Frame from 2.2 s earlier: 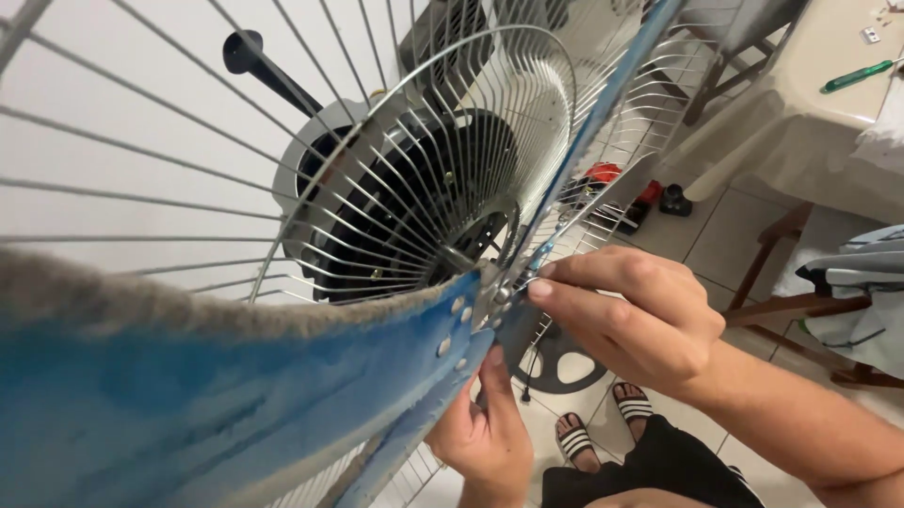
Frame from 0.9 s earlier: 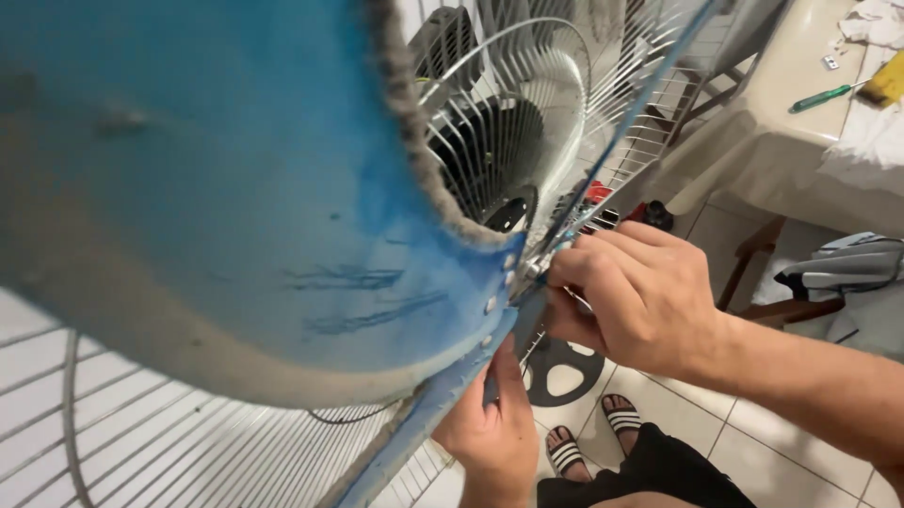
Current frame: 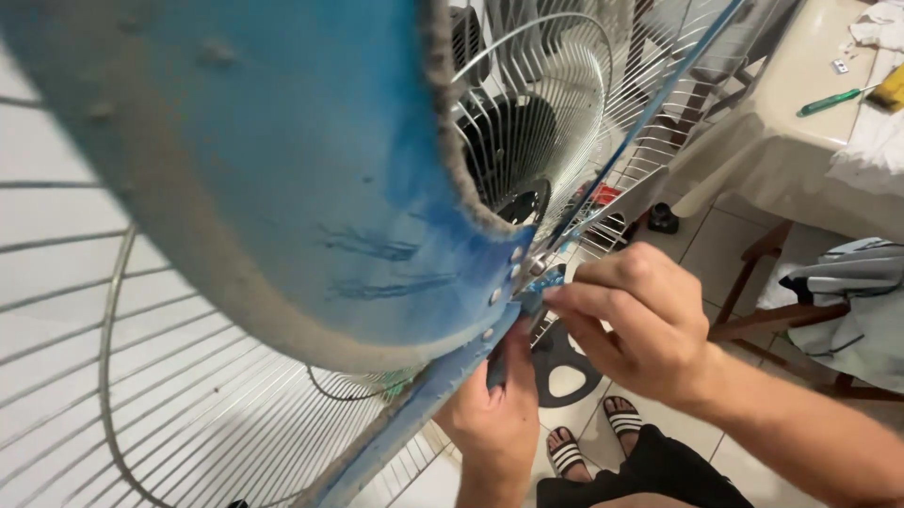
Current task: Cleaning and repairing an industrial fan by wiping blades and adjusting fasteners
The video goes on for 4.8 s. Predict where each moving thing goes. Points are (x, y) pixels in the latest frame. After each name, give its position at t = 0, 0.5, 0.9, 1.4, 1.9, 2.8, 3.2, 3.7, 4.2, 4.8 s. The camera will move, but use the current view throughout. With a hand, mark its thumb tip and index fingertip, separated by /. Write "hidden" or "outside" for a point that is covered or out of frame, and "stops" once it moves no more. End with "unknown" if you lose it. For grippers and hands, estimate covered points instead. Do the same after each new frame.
five-blade metal fan rotor: (534, 262) (525, 265) (521, 268) (512, 258) (512, 259) (506, 260) (505, 252) (501, 234) (469, 217) (523, 209)
long blue plastic film strip: (531, 299) (530, 298) (519, 302) (524, 299) (520, 303) (520, 318) (512, 321) (505, 316) (511, 310) (537, 300)
left hand: (526, 321)/(494, 308) (519, 318)/(489, 308) (516, 320)/(487, 311) (511, 316)/(483, 312) (509, 320)/(487, 319) (504, 322)/(485, 311) (499, 322)/(482, 315) (490, 329)/(472, 326) (450, 379)/(424, 339) (526, 353)/(518, 335)
right hand: (553, 303)/(558, 292) (527, 311)/(566, 277) (536, 295)/(542, 290) (534, 302)/(558, 280) (542, 303)/(544, 301) (541, 352)/(535, 342) (563, 338)/(561, 345) (560, 336)/(545, 324) (504, 321)/(522, 288) (537, 292)/(552, 266)

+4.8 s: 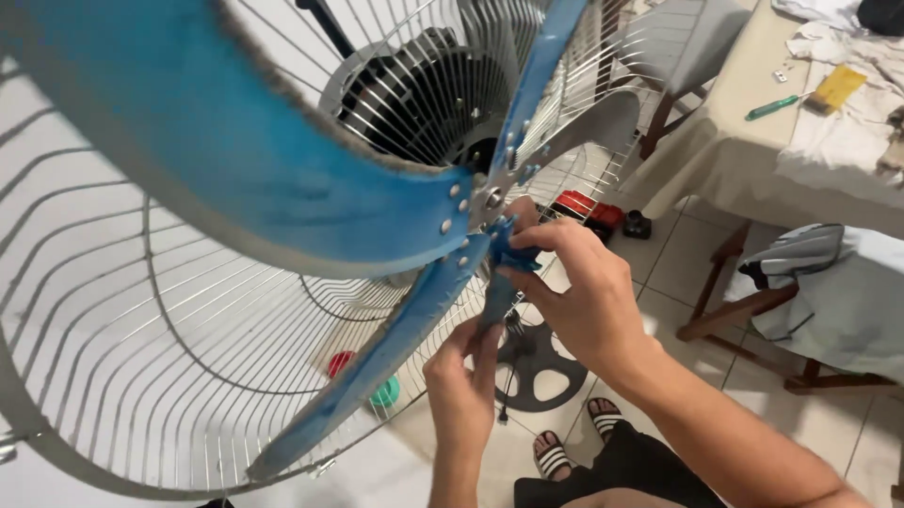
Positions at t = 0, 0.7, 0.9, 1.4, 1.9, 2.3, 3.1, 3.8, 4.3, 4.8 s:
five-blade metal fan rotor: (493, 199) (489, 216) (493, 218) (491, 221) (483, 172) (502, 178) (503, 155) (498, 155) (494, 169) (482, 167)
long blue plastic film strip: (506, 275) (499, 278) (499, 281) (508, 290) (512, 321) (512, 365) (475, 453) outside (551, 478) (555, 443)
left hand: (499, 332)/(493, 317) (496, 319)/(501, 321) (496, 318)/(501, 321) (498, 321)/(501, 322) (490, 327)/(494, 320) (500, 328)/(501, 315) (482, 367)/(449, 351) (444, 359)/(425, 348) (417, 360)/(401, 346) (392, 391)/(381, 382)
right hand: (505, 268)/(518, 243) (516, 282)/(509, 284) (516, 291)/(512, 291) (522, 318)/(518, 318) (535, 372)/(533, 372) (543, 435)/(543, 435) outside outside (594, 479)/(596, 477) (589, 436)/(590, 436)

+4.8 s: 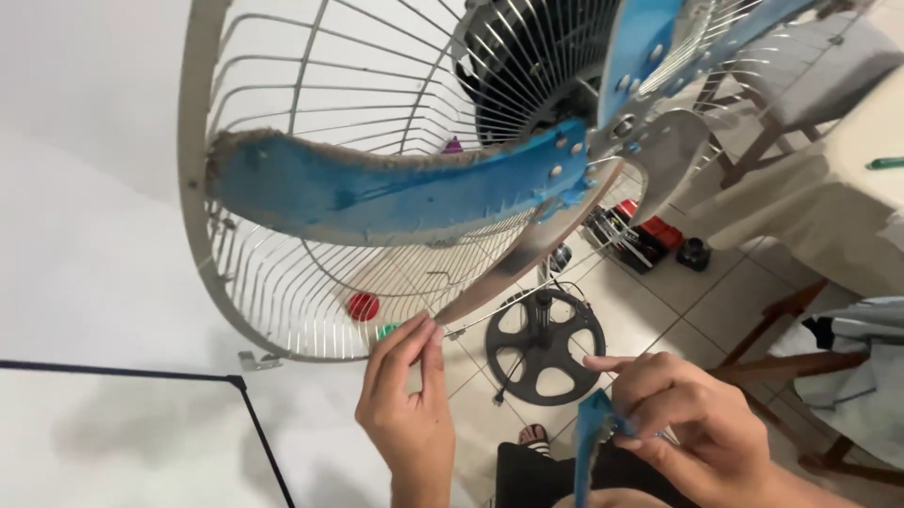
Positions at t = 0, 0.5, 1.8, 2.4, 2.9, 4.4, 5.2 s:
five-blade metal fan rotor: (621, 127) (604, 145) (604, 145) (604, 145) (604, 145) (604, 145) (614, 115)
long blue plastic film strip: (593, 430) (610, 391) (555, 320) (716, 365) (759, 350) hidden hidden
left hand: (437, 333)/(430, 321) (537, 355)/(535, 339) (521, 350)/(537, 343) (726, 380)/(726, 375) (756, 358)/(756, 345) (658, 337)/(652, 330) (545, 218)/(524, 201)
right hand: (632, 435)/(632, 435) (644, 396)/(652, 389) (615, 340)/(586, 316) (783, 385)/(795, 384) (825, 350)/(818, 351) outside (589, 246)/(603, 204)

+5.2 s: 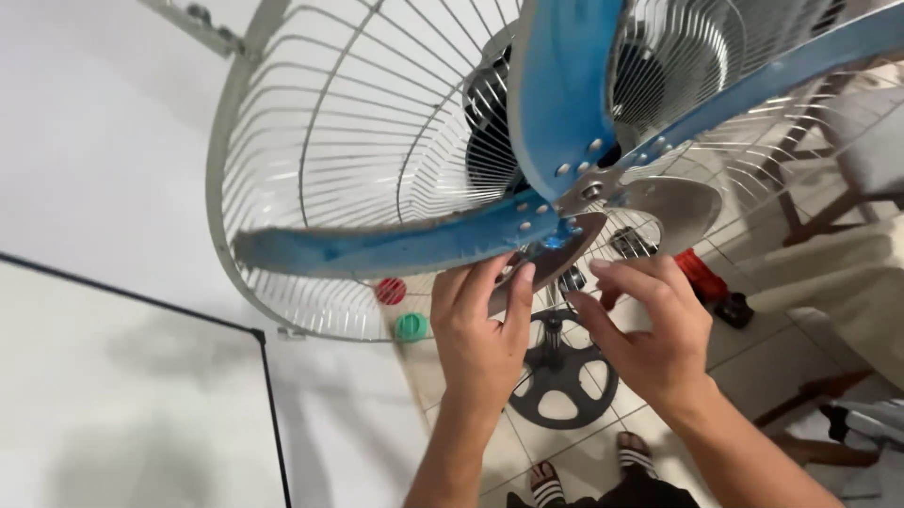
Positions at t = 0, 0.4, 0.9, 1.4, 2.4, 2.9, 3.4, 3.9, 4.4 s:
small blue plastic film scrap: (562, 234) (570, 222) (568, 242) (569, 243) (568, 236) (572, 245) (610, 260) (631, 234) (622, 231)
left hand: (529, 262)/(513, 242) (547, 252)/(533, 233) (544, 242)/(539, 239) (552, 244)/(542, 240) (555, 248)/(542, 240) (559, 242)/(544, 233) (565, 244)/(528, 236) (568, 219)/(557, 228) (576, 223)/(550, 231)
right hand: (576, 294)/(595, 259) (582, 223)/(567, 231) (571, 252)/(588, 224) (582, 230)/(582, 229) (582, 225)/(590, 244) (598, 242)/(595, 233) (611, 257)/(625, 251) (625, 236)/(640, 205) (609, 240)/(614, 205)

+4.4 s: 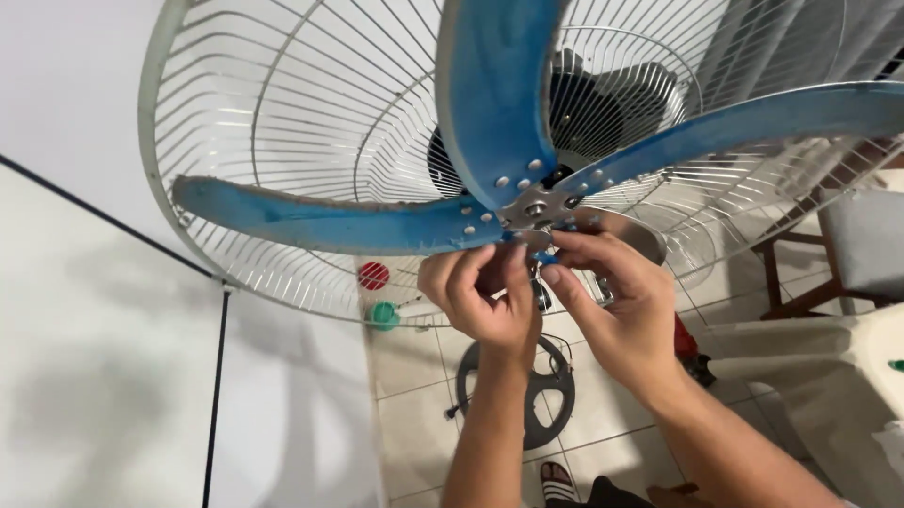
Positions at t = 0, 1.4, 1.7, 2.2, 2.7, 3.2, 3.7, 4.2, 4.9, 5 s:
five-blade metal fan rotor: (535, 209) (532, 220) (534, 228) (535, 233) (535, 229) (530, 227) (526, 209) stops
small blue plastic film scrap: (547, 258) (554, 269) (556, 273) (555, 269) (551, 271) (548, 261) (530, 300) (718, 436) hidden hidden
left hand: (516, 244)/(491, 247) (521, 261)/(515, 254) (514, 275)/(516, 269) (522, 283)/(512, 274) (520, 264)/(510, 255) (514, 266)/(513, 259) (490, 338)/(495, 328) (714, 435)/(713, 427) outside (768, 474)/(770, 467)
right hand: (544, 267)/(554, 234) (555, 286)/(564, 253) (557, 289)/(565, 261) (557, 287)/(565, 263) (552, 285)/(560, 259) (549, 272)/(552, 251) (531, 316)/(537, 298) (727, 453)/(738, 432) outside unknown

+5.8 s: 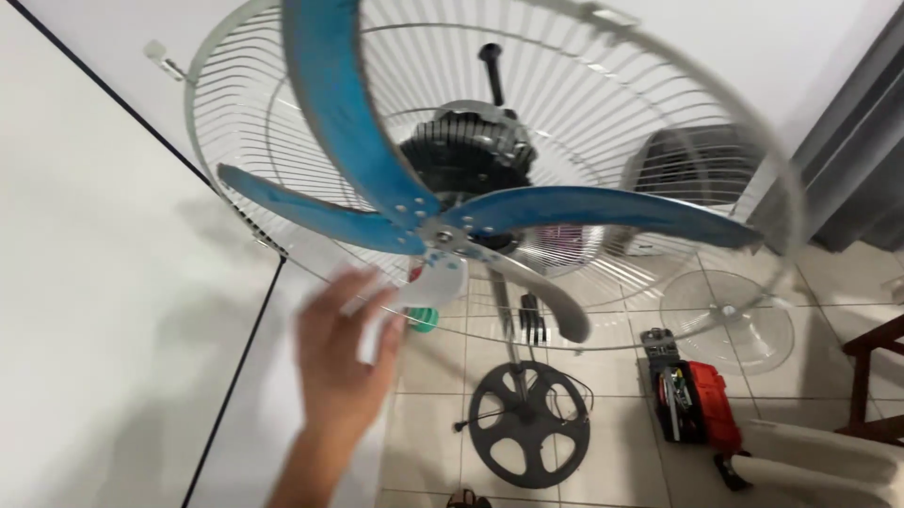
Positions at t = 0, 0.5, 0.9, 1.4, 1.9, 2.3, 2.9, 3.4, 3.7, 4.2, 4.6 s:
five-blade metal fan rotor: (444, 236) (473, 247) (496, 261) (492, 259) (476, 264) (477, 271) (473, 274) (476, 275) (474, 273) (477, 271) (481, 267)
left hand: (399, 316)/(393, 293) (376, 262)/(360, 238) (422, 292)/(426, 279) (453, 301)/(463, 278) (464, 305)/(469, 271) (468, 305)/(464, 259) (465, 308)/(467, 277) (467, 308)/(462, 273) (466, 311)/(460, 273) (472, 307)/(470, 274) (470, 307)/(468, 265)

